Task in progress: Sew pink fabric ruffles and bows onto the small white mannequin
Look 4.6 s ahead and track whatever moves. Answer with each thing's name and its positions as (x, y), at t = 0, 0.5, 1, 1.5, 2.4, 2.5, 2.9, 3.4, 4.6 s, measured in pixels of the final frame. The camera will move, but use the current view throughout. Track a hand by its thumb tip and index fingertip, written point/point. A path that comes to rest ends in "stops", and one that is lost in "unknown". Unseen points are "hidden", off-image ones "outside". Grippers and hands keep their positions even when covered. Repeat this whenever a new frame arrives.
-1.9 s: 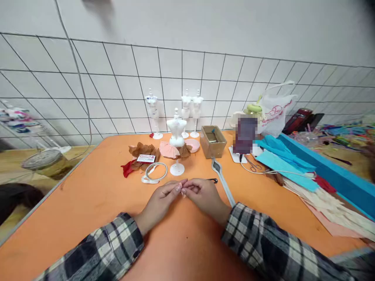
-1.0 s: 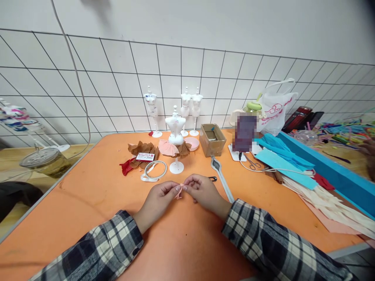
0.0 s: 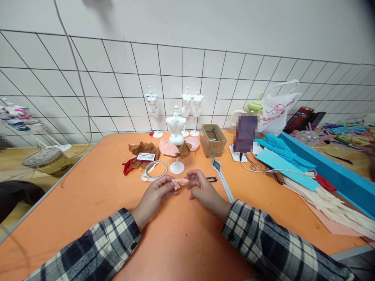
small pink pleated ruffle: (180, 183) (182, 189) (181, 188) (181, 188) (177, 156) (175, 148) (175, 151) (174, 152) (178, 154)
right hand: (189, 190)/(186, 177) (181, 187)/(180, 188) (184, 188)/(182, 182) (183, 190)/(184, 186) (181, 152)/(182, 152) (178, 144)/(179, 145) (179, 146)/(179, 147) (179, 148)/(179, 147) (180, 148)/(180, 139)

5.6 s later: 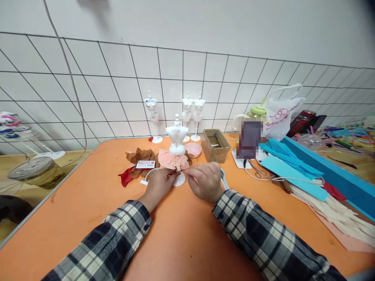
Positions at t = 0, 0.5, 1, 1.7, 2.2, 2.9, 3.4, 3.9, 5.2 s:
small pink pleated ruffle: (181, 162) (179, 160) (172, 156) (183, 158) (183, 159) hidden hidden hidden hidden
small white mannequin with brown and pink skirt: (177, 147) (177, 148) (164, 143) (177, 146) (177, 146) (173, 149) (186, 153) (192, 155) (180, 155)
left hand: (177, 173)/(177, 177) (176, 173)/(178, 174) (180, 174)/(181, 171) (181, 177)/(184, 177) (177, 179)/(181, 179) (177, 175)/(180, 176) (180, 180)/(182, 184) (184, 181)/(185, 187) (180, 178)/(183, 180)
right hand: (190, 176)/(184, 172) (185, 177)/(177, 167) (186, 180)/(184, 173) (196, 183)/(197, 171) (190, 170)/(186, 171) (197, 169)/(196, 164) (183, 163)/(195, 140) (189, 163)/(192, 155) (190, 157)/(191, 143)

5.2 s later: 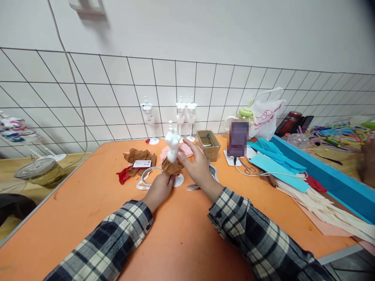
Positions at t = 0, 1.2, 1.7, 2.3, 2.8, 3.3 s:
small white mannequin with brown and pink skirt: (172, 154) (167, 158) (170, 154) (174, 149) (173, 145) (174, 145)
left hand: (174, 176)/(176, 177) (176, 178)/(177, 172) (176, 178)/(178, 176) (176, 172)/(176, 173) (178, 166)/(173, 169) (180, 169)/(173, 168)
right hand: (180, 154)/(181, 142) (178, 165)/(177, 157) (181, 160)/(178, 145) (197, 170)/(192, 168) (196, 185)/(191, 182) (196, 183)/(191, 182)

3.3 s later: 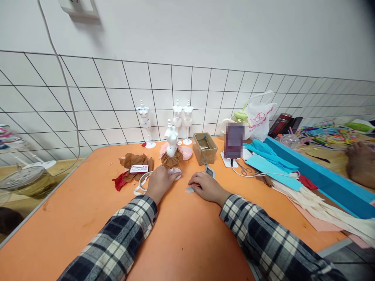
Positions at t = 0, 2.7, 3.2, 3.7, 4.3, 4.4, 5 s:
pink fabric sheet: hidden hidden (180, 203) (178, 198) (184, 192) (185, 195) (172, 185)
black thread snips: (190, 190) (190, 190) (190, 190) (190, 190) (194, 186) (194, 185) (198, 182)
right hand: (195, 186)/(189, 186) (195, 187)/(191, 185) (183, 203)/(185, 202) (182, 199)/(184, 202) (195, 178)/(194, 181) (195, 179)/(193, 181) (200, 186)/(200, 183)

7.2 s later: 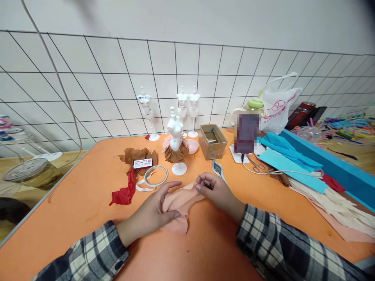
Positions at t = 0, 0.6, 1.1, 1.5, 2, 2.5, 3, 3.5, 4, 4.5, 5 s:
pink fabric sheet: (180, 205) (172, 194) (177, 194) (176, 194) (176, 195) (177, 195) (177, 195) (176, 196) (177, 197) (177, 200) (176, 203)
black thread snips: (207, 184) (207, 193) (204, 207) (200, 206) (199, 205) (198, 205) (198, 205) (199, 206) (198, 207) stops
left hand: (179, 214)/(182, 187) (173, 198)/(180, 196) (179, 199)/(186, 195) (178, 197)/(185, 196) (178, 200)/(185, 197) (177, 194)/(186, 193) (180, 197)/(186, 197) (179, 197)/(187, 195) (180, 197)/(186, 197) (179, 199)/(186, 205) (181, 199)/(186, 204)
right hand: (194, 188)/(196, 188) (203, 177)/(196, 187) (193, 196)/(192, 208) (192, 196)/(191, 208) (191, 195)/(191, 208) (190, 197)/(193, 209) (189, 195)/(195, 209) (188, 195)/(194, 208) (187, 197)/(193, 209) stops

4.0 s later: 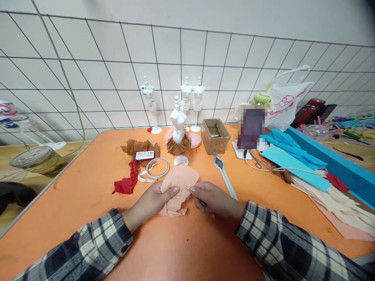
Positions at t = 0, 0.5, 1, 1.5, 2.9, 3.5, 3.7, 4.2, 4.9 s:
black thread snips: (198, 198) (197, 198) (197, 200) (198, 198) (195, 192) stops
left hand: (180, 189)/(187, 189) (180, 190)/(186, 196) (181, 191)/(187, 196) (179, 187)/(189, 188) (176, 183)/(182, 183) (177, 184)/(183, 185) (177, 184)/(183, 184) (178, 185)/(183, 184) (175, 182)/(180, 183)

